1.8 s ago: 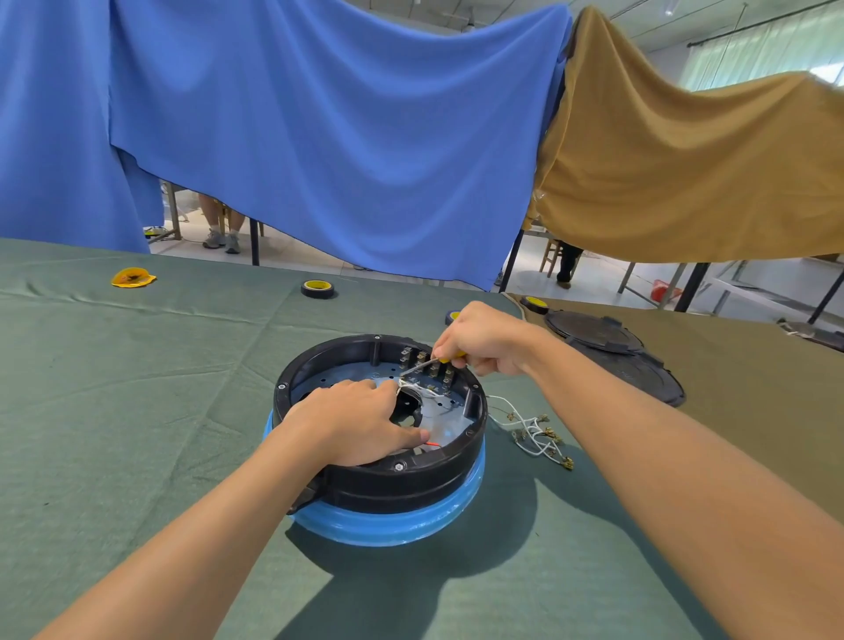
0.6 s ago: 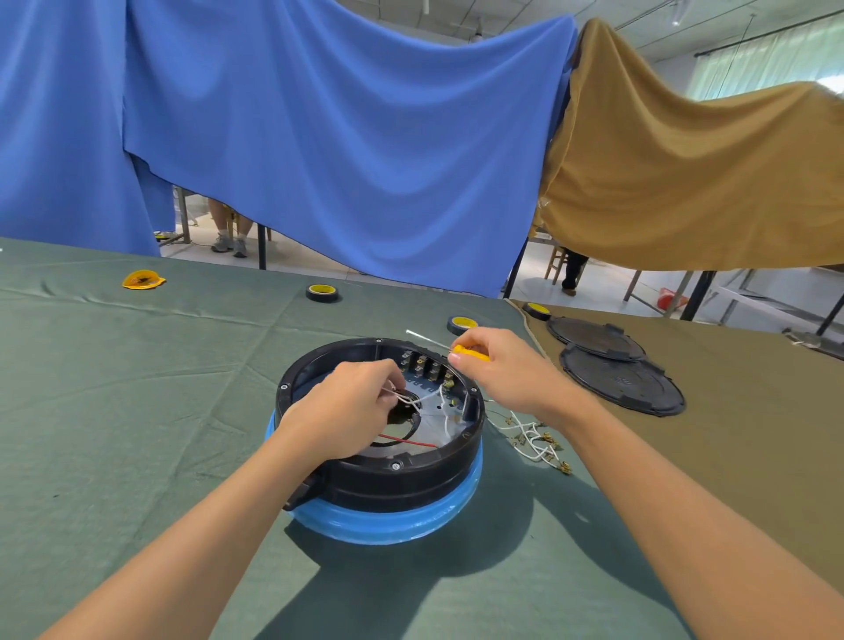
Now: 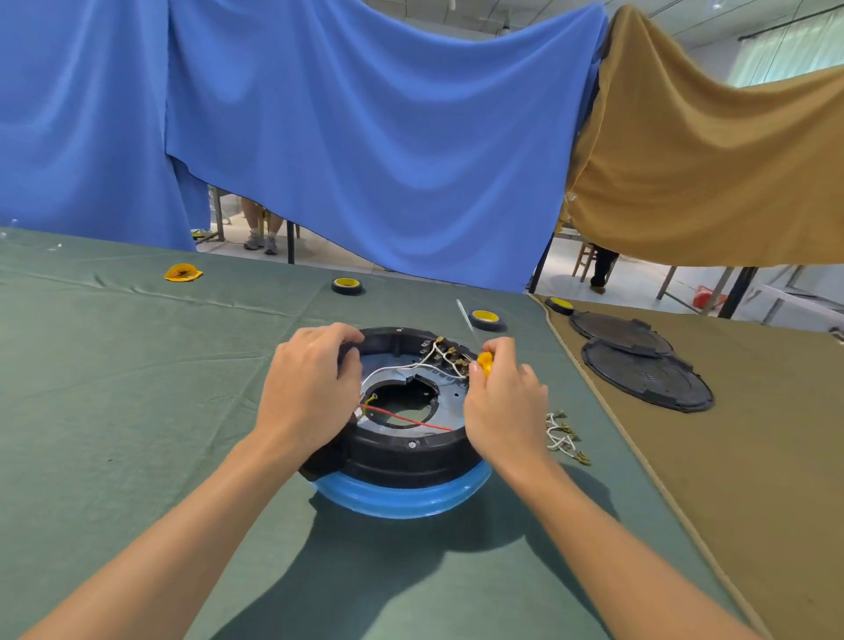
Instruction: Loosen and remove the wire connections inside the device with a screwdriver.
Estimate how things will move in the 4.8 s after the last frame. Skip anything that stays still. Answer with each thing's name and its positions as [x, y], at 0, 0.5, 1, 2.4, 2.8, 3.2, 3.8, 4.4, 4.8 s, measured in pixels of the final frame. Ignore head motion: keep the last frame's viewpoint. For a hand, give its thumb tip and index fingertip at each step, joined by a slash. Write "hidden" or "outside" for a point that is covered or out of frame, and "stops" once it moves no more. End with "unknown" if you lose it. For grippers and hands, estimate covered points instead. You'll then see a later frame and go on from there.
round black and blue appliance base: [400, 420] [396, 407] [407, 406] stops
yellow-handled screwdriver: [484, 358] [438, 390] [412, 411] [383, 414] [411, 413] [379, 414] [379, 410] [414, 420] [399, 420]
left hand: [345, 351]/[357, 338] [321, 364]/[351, 355] [323, 365]/[362, 365] [322, 370]/[357, 370] [324, 369]/[358, 369] [321, 371]/[357, 371] [324, 373]/[358, 373] [343, 374]/[373, 377] [340, 374]/[374, 378]
right hand: [479, 355]/[480, 350] [435, 404]/[429, 387] [396, 405]/[423, 430] [365, 418]/[379, 431] [397, 408]/[407, 432] [368, 415]/[378, 425] [370, 419]/[374, 418] [397, 408]/[404, 424] [387, 409]/[406, 434]

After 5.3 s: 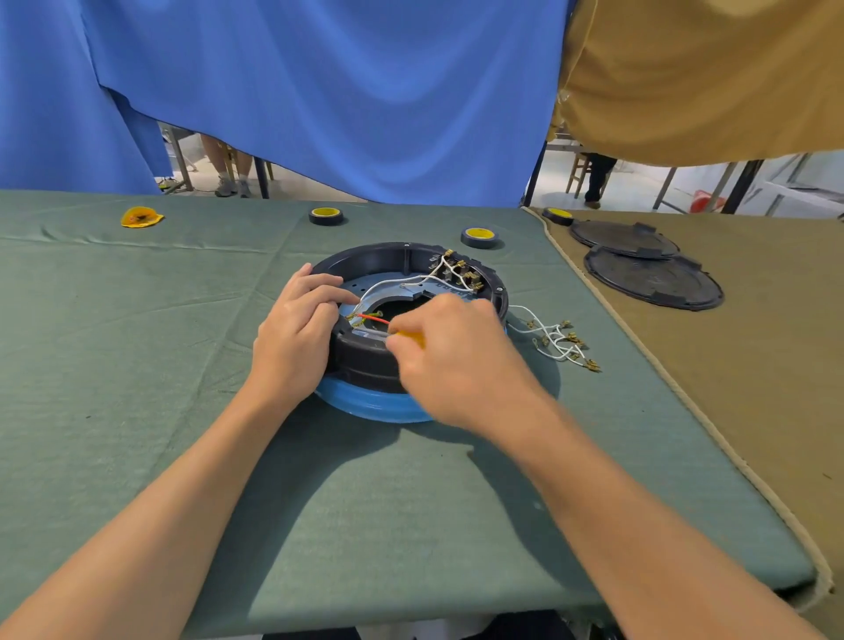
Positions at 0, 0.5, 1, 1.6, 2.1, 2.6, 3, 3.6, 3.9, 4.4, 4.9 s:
yellow-handled screwdriver: [402, 337] [408, 335] [414, 332] [413, 338] [417, 342] [415, 336] [422, 338] [415, 340] [411, 342] [404, 344] [402, 340]
right hand: [391, 332]/[403, 353] [363, 337]/[363, 333] [397, 326]/[426, 359] [400, 333]/[421, 360] [398, 332]/[424, 362] [395, 330]/[430, 357] [404, 330]/[433, 367] [377, 341]/[379, 349] [377, 338]/[368, 332] [383, 338]/[405, 350] [387, 332]/[403, 345]

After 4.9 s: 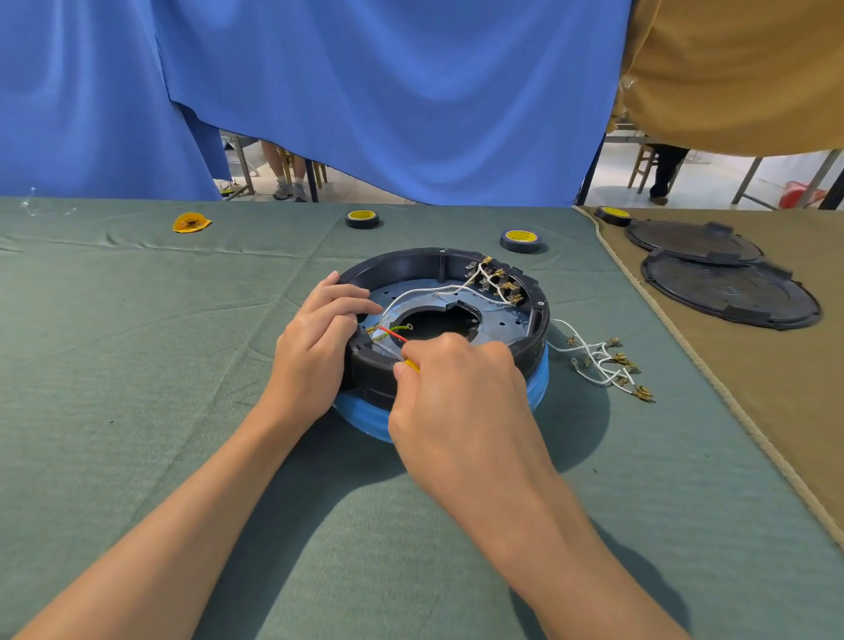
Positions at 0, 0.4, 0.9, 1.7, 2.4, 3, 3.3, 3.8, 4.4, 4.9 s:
round black and blue appliance base: [439, 342] [439, 340] [439, 344] [439, 343] [441, 344] [441, 344] [440, 346] [440, 345] [430, 345] [347, 316]
yellow-handled screwdriver: [410, 364] [423, 361] [438, 358] [410, 363] [418, 366] [419, 368] [389, 355] [464, 340] [555, 308] [485, 271]
left hand: [346, 318]/[386, 311] [346, 318]/[386, 312] [348, 316]/[385, 313] [347, 319]/[386, 309] [346, 318]/[387, 310] [348, 320]/[387, 310] [348, 321]/[386, 310] [347, 320]/[384, 314] [350, 320]/[364, 298] [254, 297]/[266, 292]
right hand: [394, 354]/[409, 371] [373, 357]/[373, 366] [417, 346]/[438, 380] [387, 356]/[402, 375] [399, 358]/[434, 390] [398, 350]/[434, 387] [388, 408]/[386, 405] [437, 326]/[437, 338] [504, 325]/[532, 331] [457, 301]/[474, 298]

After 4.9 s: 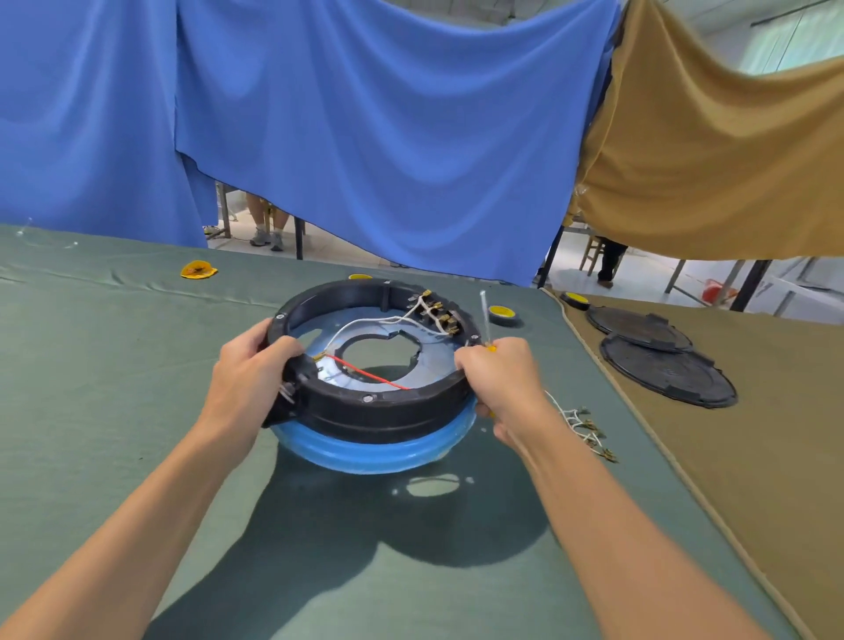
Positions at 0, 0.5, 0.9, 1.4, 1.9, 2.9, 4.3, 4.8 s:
round black and blue appliance base: [376, 373] [315, 401] [322, 401] [416, 406] [467, 405] stops
yellow-handled screwdriver: [491, 344] [472, 349] [466, 367] [549, 368] [484, 407] [462, 402] [435, 399] [437, 398]
short yellow-green wire: [437, 385] [437, 385] [449, 380] [527, 407] hidden hidden hidden hidden
left hand: [300, 351]/[309, 347] [232, 381]/[245, 378] [237, 380]/[252, 376] [342, 382]/[354, 381] [398, 371]/[408, 369] [402, 367]/[410, 365] stops
right hand: [465, 367]/[482, 366] [451, 348]/[450, 364] [480, 380]/[467, 380] [524, 363]/[533, 379] [465, 395]/[473, 407] [446, 392]/[456, 413] [440, 416]/[443, 425] [441, 414]/[444, 425]

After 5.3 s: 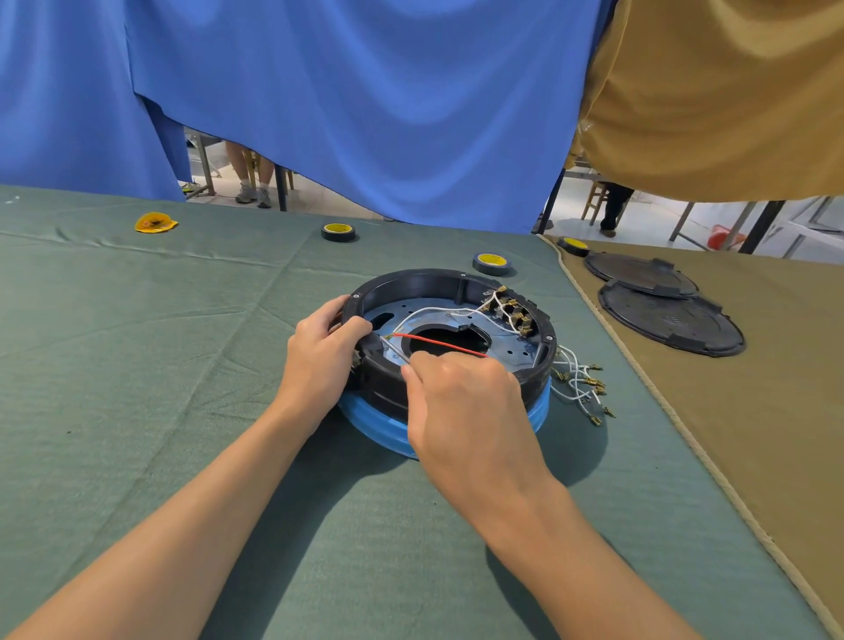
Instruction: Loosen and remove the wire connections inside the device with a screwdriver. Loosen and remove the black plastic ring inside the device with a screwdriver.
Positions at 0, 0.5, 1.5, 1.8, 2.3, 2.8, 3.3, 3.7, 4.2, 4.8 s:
yellow-handled screwdriver: [407, 360] [405, 355] [404, 358] [410, 360] [485, 313] [456, 322] [567, 235] [620, 341] [569, 304] [422, 352]
red wire: [440, 343] [440, 343] [440, 343] [440, 343] [440, 343] [447, 343] [524, 257] [585, 348] [599, 365] [626, 398]
left hand: [367, 326]/[383, 312] [366, 329]/[383, 315] [364, 329]/[379, 320] [365, 328]/[380, 319] [365, 329]/[382, 308] [363, 330]/[381, 305] [363, 334]/[380, 308] [361, 330]/[374, 301] [360, 330]/[374, 303] [350, 322]/[370, 296]
right hand: [415, 381]/[419, 399] [411, 372]/[405, 380] [403, 361]/[402, 372] [411, 364]/[415, 376] [470, 324]/[476, 312] [472, 333]/[457, 342] [505, 266]/[520, 245] [576, 369]/[589, 354] [548, 289]/[541, 292] [399, 338]/[406, 343]

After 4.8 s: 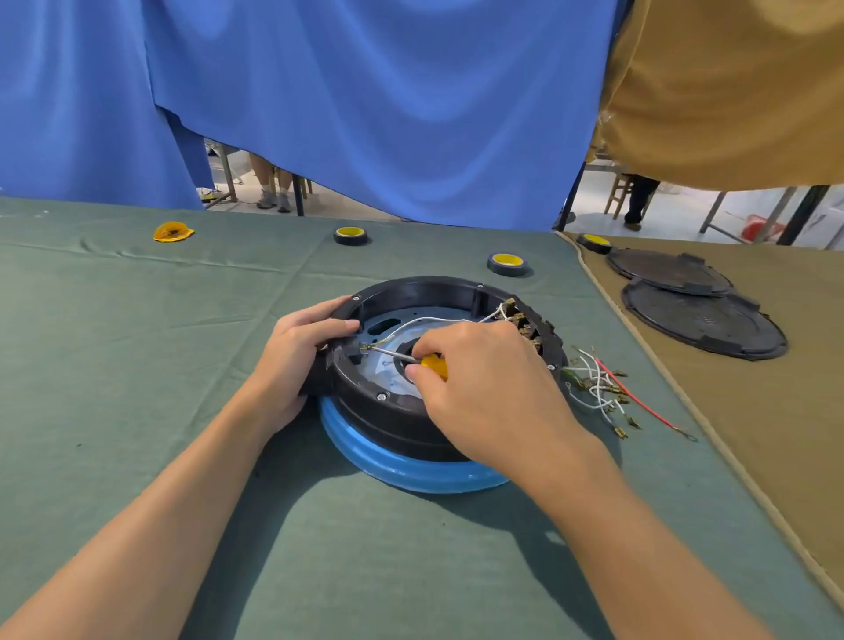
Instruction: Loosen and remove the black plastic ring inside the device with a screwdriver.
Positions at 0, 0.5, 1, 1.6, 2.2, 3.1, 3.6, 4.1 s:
round black and blue appliance base: [442, 380] [413, 351] [403, 356] [402, 371] [399, 379] [411, 377] stops
yellow-handled screwdriver: [429, 363] [477, 301] [498, 326] [519, 317] [522, 317] [525, 351] [516, 352] [517, 351]
left hand: [356, 331]/[377, 303] [338, 322]/[325, 284] [342, 337]/[339, 347] [459, 387]/[400, 421] [478, 386]/[414, 425] [494, 374]/[461, 346] [472, 373]/[465, 345] [480, 371]/[464, 345]
right hand: [404, 348]/[413, 353] [465, 293]/[468, 290] [482, 339]/[487, 324] [496, 319]/[510, 312] [502, 313]/[518, 308] [535, 349]/[549, 384] [527, 357]/[538, 383] [534, 349]/[552, 389]

